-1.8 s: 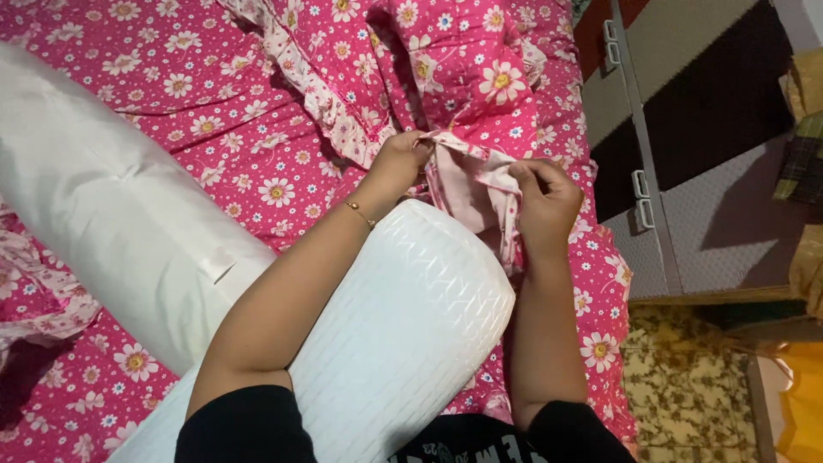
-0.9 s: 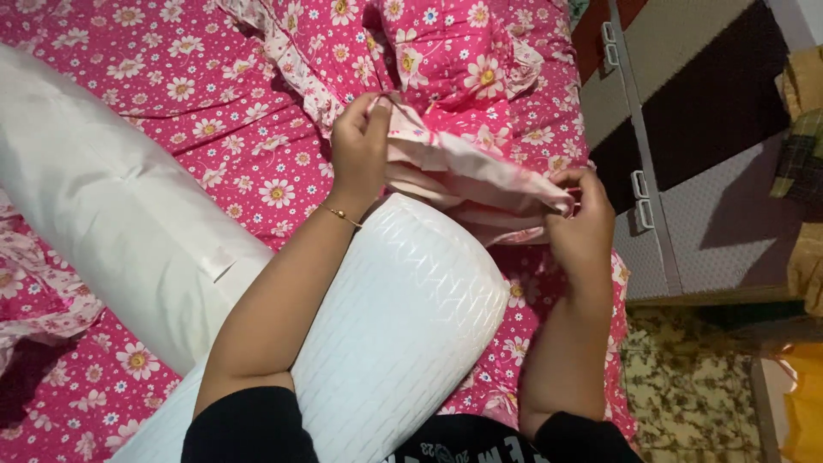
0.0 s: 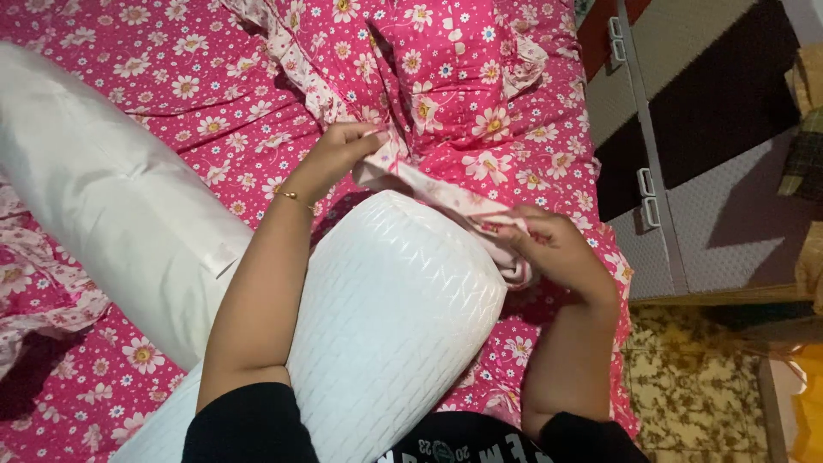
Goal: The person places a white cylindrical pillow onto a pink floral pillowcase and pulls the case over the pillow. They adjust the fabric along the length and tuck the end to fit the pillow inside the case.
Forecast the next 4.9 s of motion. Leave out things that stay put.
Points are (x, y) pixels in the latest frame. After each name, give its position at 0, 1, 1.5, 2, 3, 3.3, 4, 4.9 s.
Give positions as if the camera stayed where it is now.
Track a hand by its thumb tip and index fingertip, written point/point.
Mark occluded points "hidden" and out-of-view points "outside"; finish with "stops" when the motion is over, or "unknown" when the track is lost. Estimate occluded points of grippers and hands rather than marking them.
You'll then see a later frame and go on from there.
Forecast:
white textured bolster pillow: (370, 337) (347, 345) (344, 340) (391, 285) (388, 308) (388, 313) (393, 317) (395, 317)
pink floral pillowcase: (453, 129) (449, 143) (450, 128) (473, 52) (502, 97) (512, 115) (513, 112) (502, 124)
left hand: (381, 139)/(385, 147) (344, 277)/(350, 178) (374, 260)/(352, 179) (429, 139)/(409, 52) (500, 184)/(494, 83) (467, 169)/(506, 131) (475, 157)/(503, 133) (419, 192)/(427, 188)
right hand: (500, 240)/(498, 247) (476, 336)/(489, 272) (437, 260)/(461, 277) (537, 156)/(525, 136) (520, 198)/(515, 212) (498, 218)/(507, 224) (562, 238)/(561, 213) (549, 250)/(550, 214)

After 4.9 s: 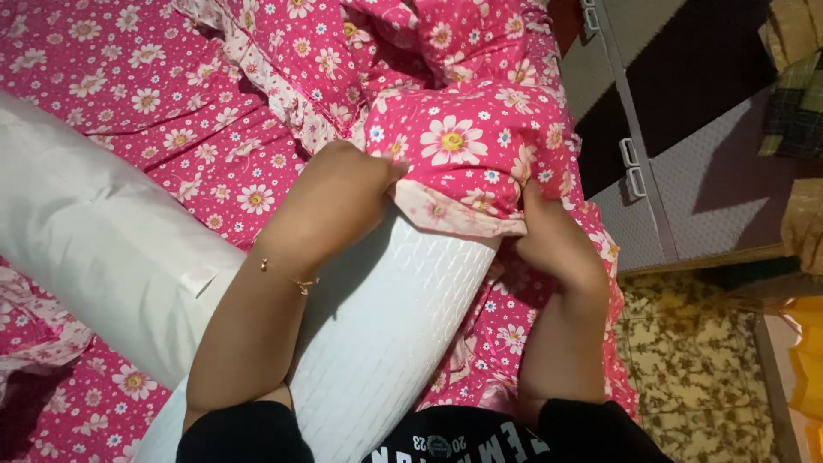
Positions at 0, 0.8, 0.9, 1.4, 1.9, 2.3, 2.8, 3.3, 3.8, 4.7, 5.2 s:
white textured bolster pillow: (373, 322) (373, 319) (371, 316) (369, 317) (367, 319) (365, 319) (357, 317) (356, 314) (361, 311) (365, 300) (377, 304)
pink floral pillowcase: (465, 116) (454, 120) (459, 116) (463, 104) (462, 119) (460, 121) (453, 117) (450, 113) (463, 110) (457, 82) (460, 82)
left hand: (386, 193)/(394, 188) (359, 186)/(358, 192) (370, 192)/(374, 184) (404, 153)/(397, 158) (391, 177)/(373, 195) (391, 156)/(374, 171) (384, 147)/(370, 170) (388, 124)/(388, 133) (385, 131)/(396, 160) (461, 134)/(413, 138) (435, 118)/(442, 125)
right hand: (526, 239)/(525, 202) (511, 256)/(510, 220) (513, 259)/(511, 229) (510, 226)/(509, 208) (498, 259)/(495, 241) (508, 251)/(508, 251) (496, 263)/(494, 264) (423, 244)/(427, 204) (419, 213)/(434, 162) (508, 211)/(497, 162) (481, 180)/(492, 178)

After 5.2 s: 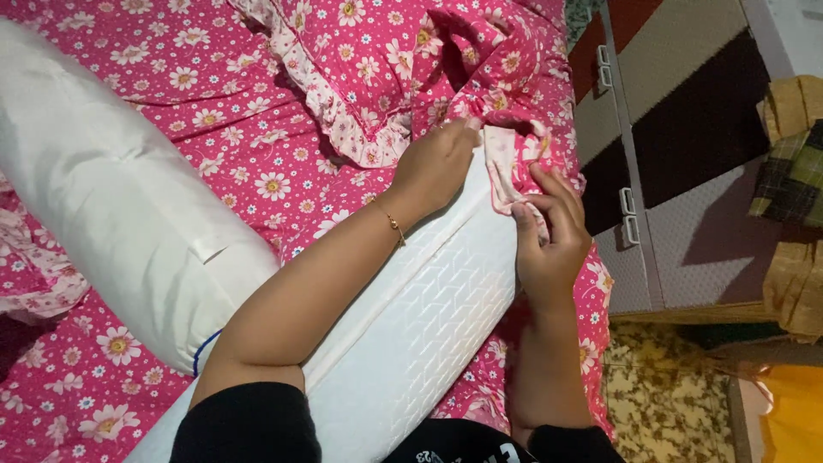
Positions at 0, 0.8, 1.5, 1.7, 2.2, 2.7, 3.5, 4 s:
pink floral pillowcase: (504, 109) (511, 114) (495, 120) (499, 123) (491, 126) (495, 120) (503, 100) (535, 115)
left hand: (474, 138)/(477, 147) (490, 127)/(480, 153) (441, 140)/(437, 152) (448, 137)/(460, 132) (418, 136)/(416, 163) (408, 141)/(422, 161) (469, 133)/(463, 137) (508, 144)/(510, 165)
right hand: (513, 202)/(522, 202) (488, 220)/(495, 215) (480, 218)/(484, 212) (482, 216)/(486, 213) (472, 223)/(475, 220) (481, 216)/(492, 201) (516, 209)/(535, 212) (502, 213)/(524, 189)

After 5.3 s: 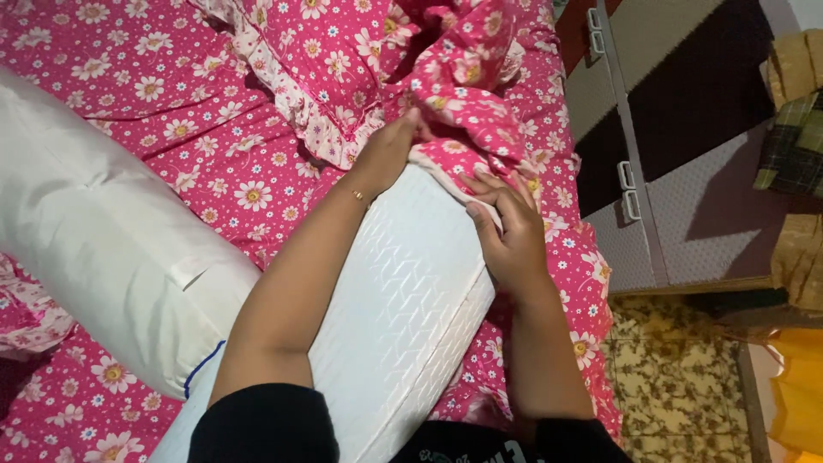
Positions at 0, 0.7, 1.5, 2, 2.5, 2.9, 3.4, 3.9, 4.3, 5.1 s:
white textured bolster pillow: (379, 311) (367, 328) (356, 331) (343, 305) (375, 318) (371, 309) (374, 308) (366, 316) (363, 319) (357, 323)
pink floral pillowcase: (469, 105) (442, 120) (470, 126) (445, 69) (511, 97) (514, 101) (511, 104) (485, 115) (484, 112) (487, 123)
left hand: (415, 117)/(432, 142) (381, 179)/(383, 206) (399, 168)/(408, 187) (433, 143)/(362, 90) (483, 156)/(446, 138) (450, 124)/(456, 124) (449, 122)/(459, 134) (394, 165)/(403, 176) (373, 155)/(387, 173) (390, 165)/(397, 185)
right hand: (468, 204)/(473, 205) (475, 214)/(475, 216) (435, 260)/(467, 205) (475, 219)/(485, 177) (494, 199)/(504, 193) (487, 203)/(482, 211) (489, 205)/(480, 213) (484, 207)/(473, 215) (469, 237)/(503, 227) (467, 251)/(473, 237)

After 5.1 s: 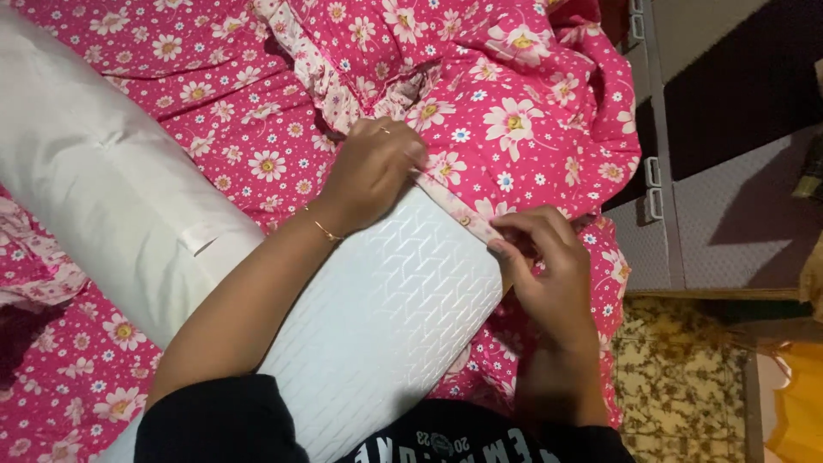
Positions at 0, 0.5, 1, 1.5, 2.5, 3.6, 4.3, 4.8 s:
white textured bolster pillow: (370, 306) (367, 308) (368, 306) (363, 301) (377, 259) (386, 267) (386, 266) (383, 273)
pink floral pillowcase: (522, 109) (518, 112) (519, 110) (518, 117) (518, 48) (513, 71) (510, 78) (495, 95)
left hand: (417, 146)/(421, 168) (460, 202)/(455, 196) (462, 204)/(456, 195) (414, 214)/(404, 152) (429, 125)/(408, 86) (426, 119)/(397, 125) (409, 89)/(418, 121) (393, 93)/(391, 143)
right hand: (488, 242)/(495, 228) (484, 238)/(490, 229) (484, 243)/(499, 234) (497, 254)/(529, 248) (527, 167)/(537, 151) (529, 185)/(516, 196) (532, 192)/(511, 171) (529, 206)/(496, 193)

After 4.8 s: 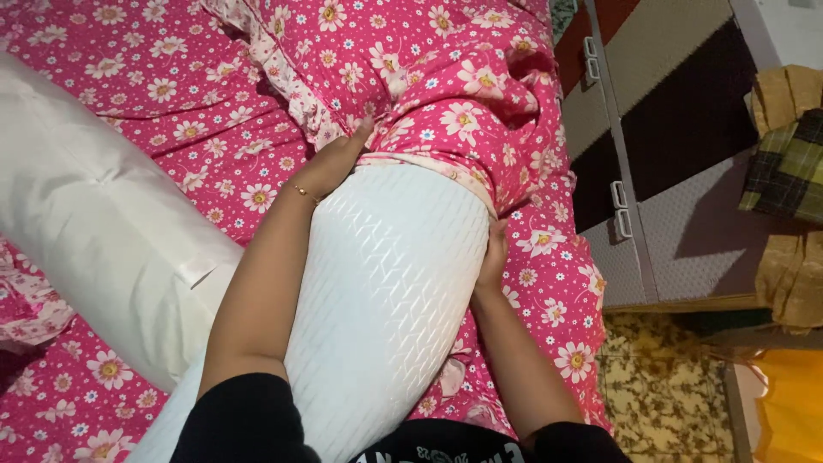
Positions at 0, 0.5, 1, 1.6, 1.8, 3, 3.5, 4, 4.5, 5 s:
white textured bolster pillow: (373, 289) (368, 290) (356, 298) (359, 301) (358, 298) (375, 263) (385, 264) (382, 269) stops
pink floral pillowcase: (468, 118) (477, 114) (477, 112) (477, 134) (473, 128) (500, 63) (502, 83) (484, 87) (483, 98) (472, 88)
left hand: (375, 120)/(374, 166) (377, 171)/(363, 162) (388, 225)/(363, 166) (407, 200)/(394, 202) (400, 206)/(384, 210) (443, 152)/(433, 102) (433, 133)/(427, 127) (436, 145)/(419, 159) (396, 123)/(390, 146) (408, 136)/(401, 148)
right hand: (506, 218)/(476, 208) (503, 232)/(504, 231) (473, 204)/(490, 198) (464, 225)/(460, 243) (461, 222)/(459, 234) (502, 162)/(509, 156) (488, 171)/(483, 185) (496, 173)/(495, 183) (476, 194)/(471, 218) (503, 180)/(490, 191)

